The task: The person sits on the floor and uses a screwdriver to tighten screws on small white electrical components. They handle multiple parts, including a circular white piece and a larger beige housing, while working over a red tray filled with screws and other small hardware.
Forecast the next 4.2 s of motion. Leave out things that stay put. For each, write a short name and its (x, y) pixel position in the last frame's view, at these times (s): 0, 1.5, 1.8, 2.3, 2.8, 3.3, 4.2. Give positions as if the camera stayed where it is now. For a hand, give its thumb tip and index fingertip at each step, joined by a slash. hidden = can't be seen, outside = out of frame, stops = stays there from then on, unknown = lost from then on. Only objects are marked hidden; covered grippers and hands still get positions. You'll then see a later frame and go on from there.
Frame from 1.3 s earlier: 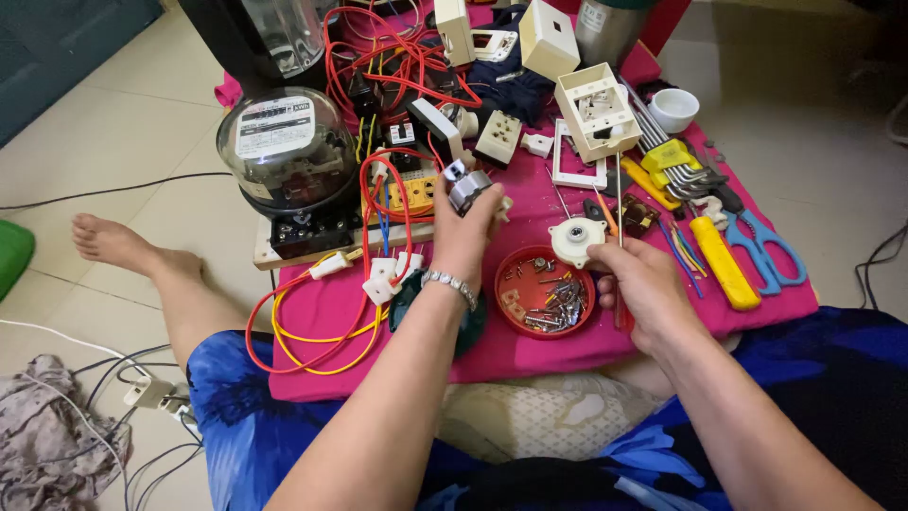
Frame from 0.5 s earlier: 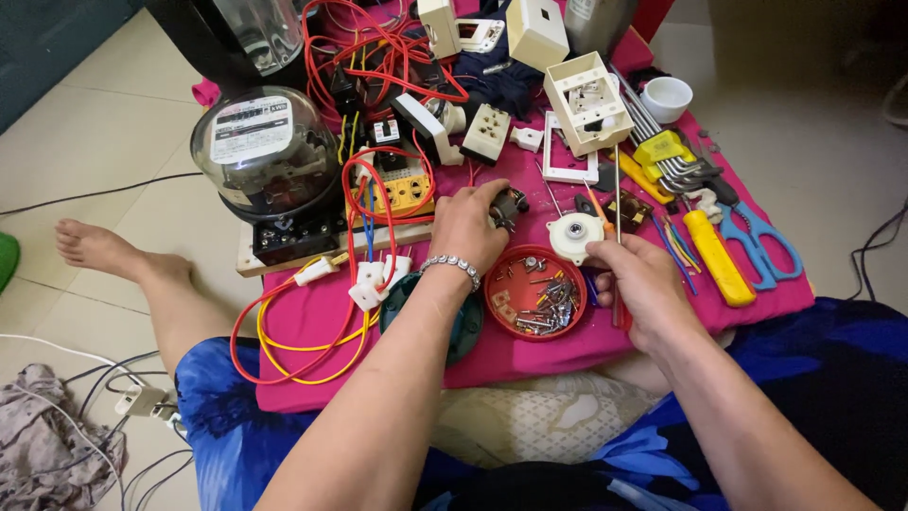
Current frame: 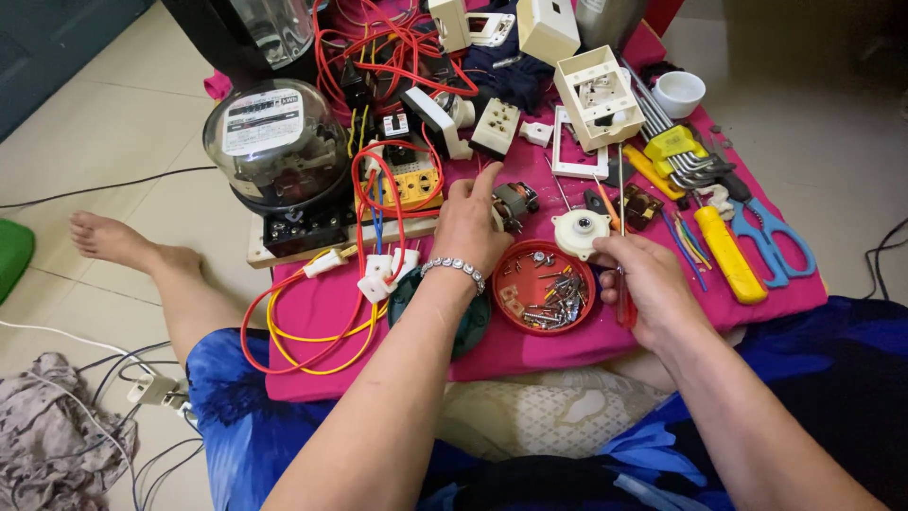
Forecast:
round white plastic cover with centre hole: (580, 231) (554, 226) stops
round cream socket insert: (583, 223) (555, 222) stops
long screwdriver with red handle: (623, 236) (588, 232) stops
left hand: (504, 241)/(498, 166) (474, 259)/(490, 258) (478, 257)/(493, 258) (502, 271)/(510, 268) (494, 265)/(501, 265) (498, 266)/(495, 256) (510, 260)/(506, 264)
right hand: (592, 242)/(598, 241) (576, 275)/(589, 260) (586, 282)/(588, 268) stops

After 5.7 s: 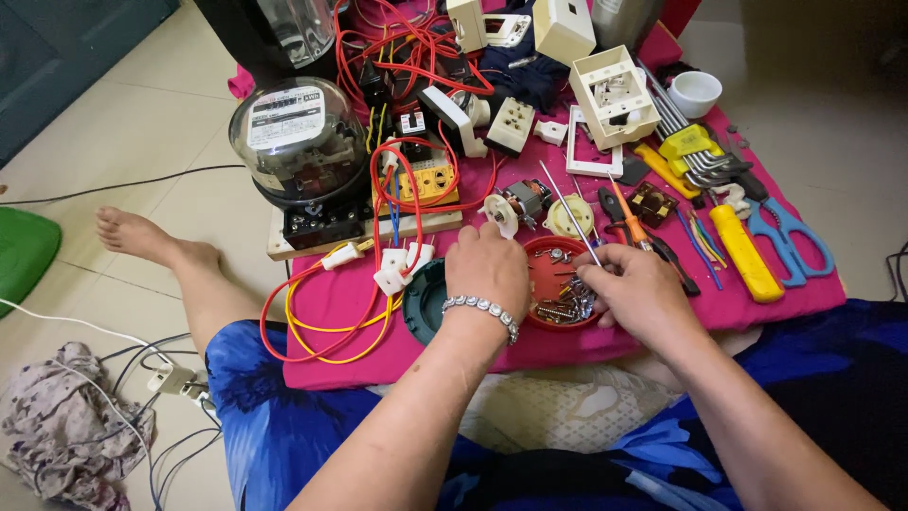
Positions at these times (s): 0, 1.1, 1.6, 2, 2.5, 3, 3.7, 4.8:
left hand: (515, 270)/(505, 261) (517, 278)/(505, 270) (534, 274)/(546, 269) (517, 276)/(510, 271) (531, 269)/(534, 268) (516, 271)/(520, 265) (525, 273)/(530, 264) (520, 262)/(518, 262)

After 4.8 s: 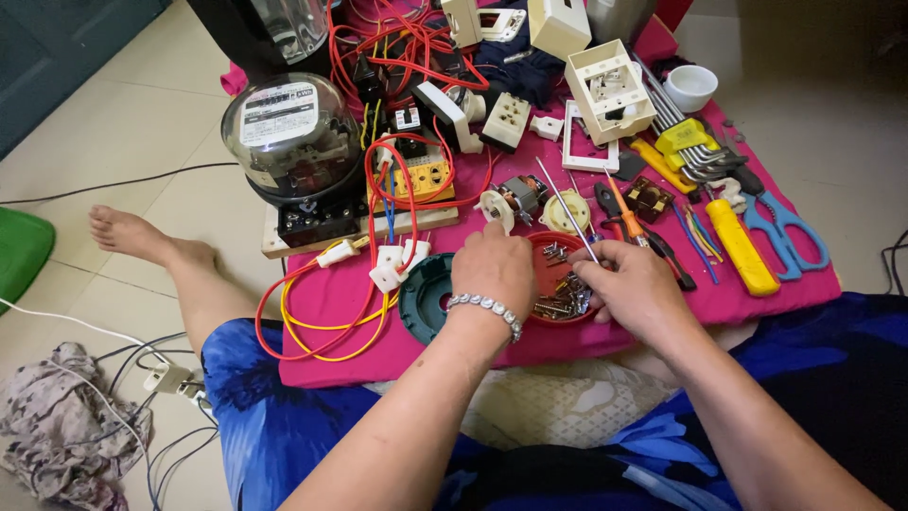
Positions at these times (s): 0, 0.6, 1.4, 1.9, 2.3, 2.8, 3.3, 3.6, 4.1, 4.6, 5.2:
small metal motor with white end plate: (514, 200) (514, 200) (514, 200) (514, 200) (514, 200) (513, 204) (515, 203) (512, 188) (506, 183) stops
round white plastic cover with centre hole: (566, 214) (566, 214) (566, 214) (566, 214) (566, 214) (565, 217) (563, 216) (568, 206) (546, 190) (531, 203) (549, 208)
round cream socket insert: (566, 210) (566, 210) (566, 210) (566, 210) (566, 210) (565, 213) (564, 213) (569, 203) (548, 187) (537, 194) (627, 193)
long screwdriver with red handle: (582, 236) (582, 239) (582, 238) (584, 239) (598, 232) (596, 191) (585, 199) (586, 177) (567, 157) (563, 219) (670, 183)
left hand: (516, 260)/(514, 259) (510, 267)/(511, 264) (512, 268)/(506, 261) (514, 269)/(514, 262) (513, 236)/(518, 214) (513, 256)/(520, 226) (506, 236)/(486, 203) (513, 216)/(487, 193) (536, 171)/(536, 184) (563, 207)/(536, 168) (547, 201)/(541, 200)
right hand: (581, 275)/(577, 268) (582, 276)/(576, 269) (582, 275)/(577, 270) (581, 277)/(576, 269) (596, 270)/(593, 263) (557, 220)/(591, 207) (545, 228)/(588, 210) (552, 218)/(592, 194) (532, 206)/(562, 177) (554, 203)/(547, 202) (634, 176)/(637, 178)

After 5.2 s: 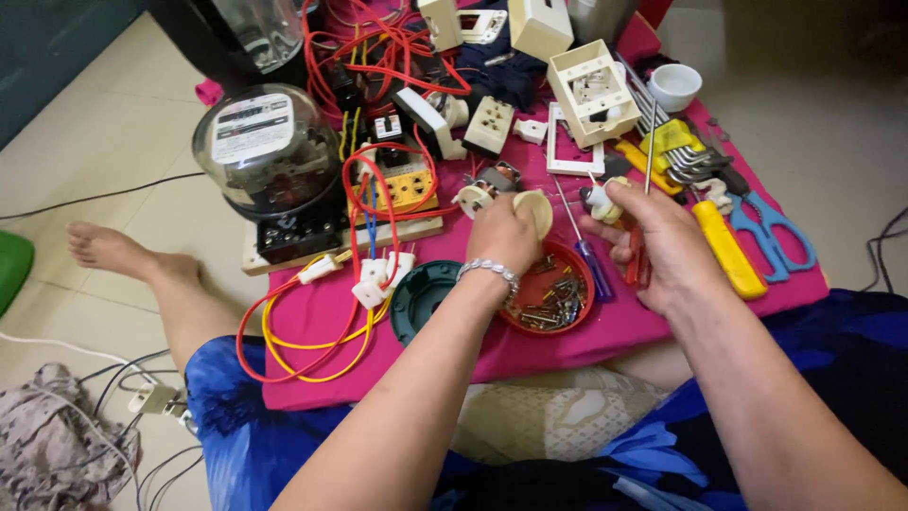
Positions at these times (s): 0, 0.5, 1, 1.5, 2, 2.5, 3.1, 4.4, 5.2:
round white plastic cover with centre hole: (532, 214) (548, 215) (549, 222) stops
round cream socket insert: (606, 202) (603, 208) (582, 211) (498, 224) (488, 235) (490, 240) (495, 243) stops
long screwdriver with red handle: (647, 192) (640, 202) (619, 205) (585, 237) stops
small orange tester screwdriver: (597, 226) (597, 226) (597, 226) (597, 226) (594, 225) (604, 222) (559, 274) (542, 292) (548, 288)
left hand: (530, 208)/(525, 206) (539, 215)/(539, 201) (534, 212)/(541, 202) (495, 215)/(484, 216) (499, 235)/(479, 220) (495, 234)/(480, 219) (511, 246)/(496, 224) (520, 249)/(509, 217) (524, 252)/(513, 220)
right hand: (614, 183)/(618, 184) (600, 203)/(608, 189) (572, 228)/(592, 202) (594, 250)/(586, 217) (610, 235)/(621, 224) (616, 237)/(627, 226) (568, 282)/(562, 251) (560, 276)/(558, 284) (563, 282)/(558, 264)

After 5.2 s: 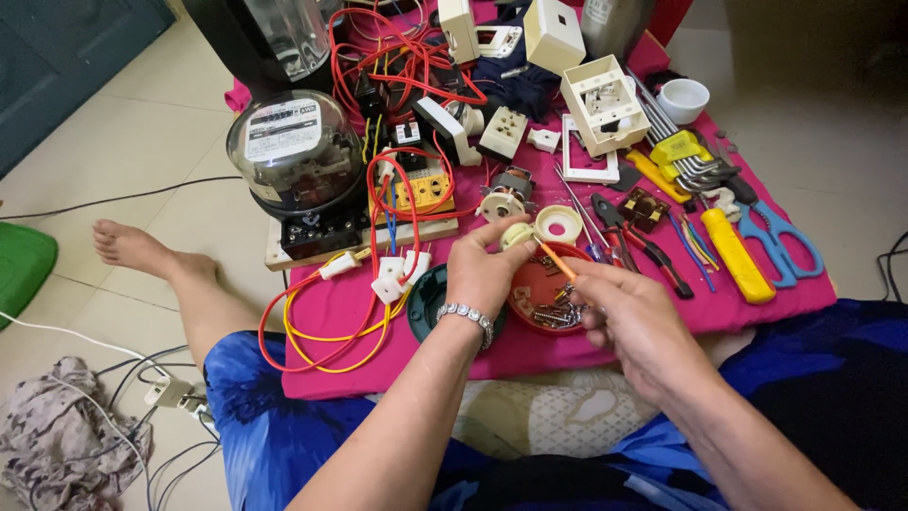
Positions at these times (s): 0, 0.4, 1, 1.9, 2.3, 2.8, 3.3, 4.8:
round cream socket insert: (516, 237) (517, 237) (519, 239) (517, 239) (516, 240) (516, 240) (496, 231) (500, 234)
small orange tester screwdriver: (570, 274) (572, 275) (579, 277) (576, 280) (578, 280) (579, 280) (583, 285) (571, 255)
left hand: (539, 251)/(529, 220) (537, 251)/(527, 221) (539, 252)/(528, 222) (533, 251)/(525, 221) (535, 254)/(526, 225) (528, 253)/(525, 219) (506, 233)/(492, 208) (521, 233)/(500, 213)
right hand: (578, 279)/(572, 263) (577, 288)/(569, 256) (578, 295)/(578, 271) (585, 280)/(569, 270) (586, 284)/(573, 272) (581, 298)/(578, 273) (584, 305)/(581, 279) (578, 270)/(568, 252)

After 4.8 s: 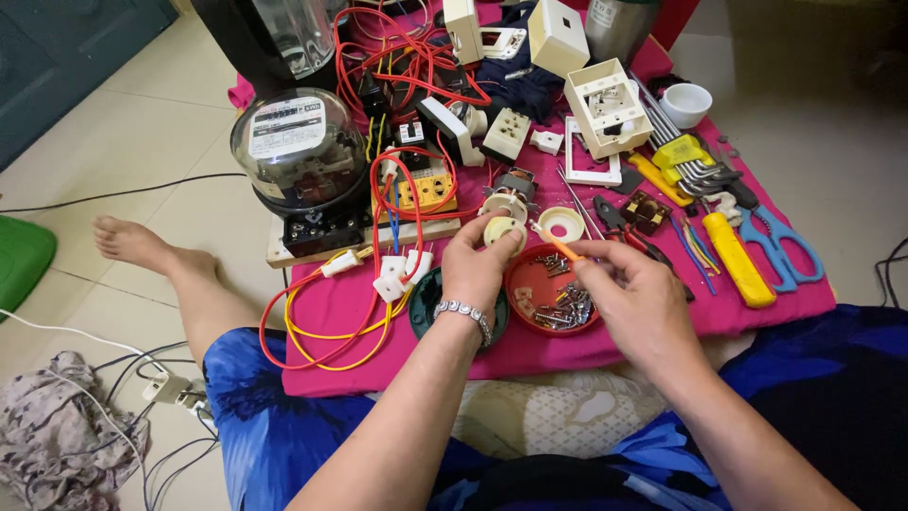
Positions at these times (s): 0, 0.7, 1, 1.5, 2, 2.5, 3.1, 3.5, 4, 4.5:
small orange tester screwdriver: (575, 257) (566, 263) (564, 265) (565, 277) (564, 272) (565, 279) (569, 284) (572, 281) (580, 280) (571, 276)
left hand: (524, 234)/(503, 214) (530, 242)/(512, 220) (530, 243)/(513, 221) (529, 245)/(515, 220) (532, 249)/(518, 225) stops
right hand: (581, 271)/(572, 254) (572, 277)/(564, 260) (570, 275)/(561, 262) (574, 281)/(570, 284) (565, 286)/(558, 266) (579, 283)/(564, 262) (567, 284)/(567, 274) (567, 289)/(568, 262) (570, 303)/(575, 270) (581, 280)/(571, 268)

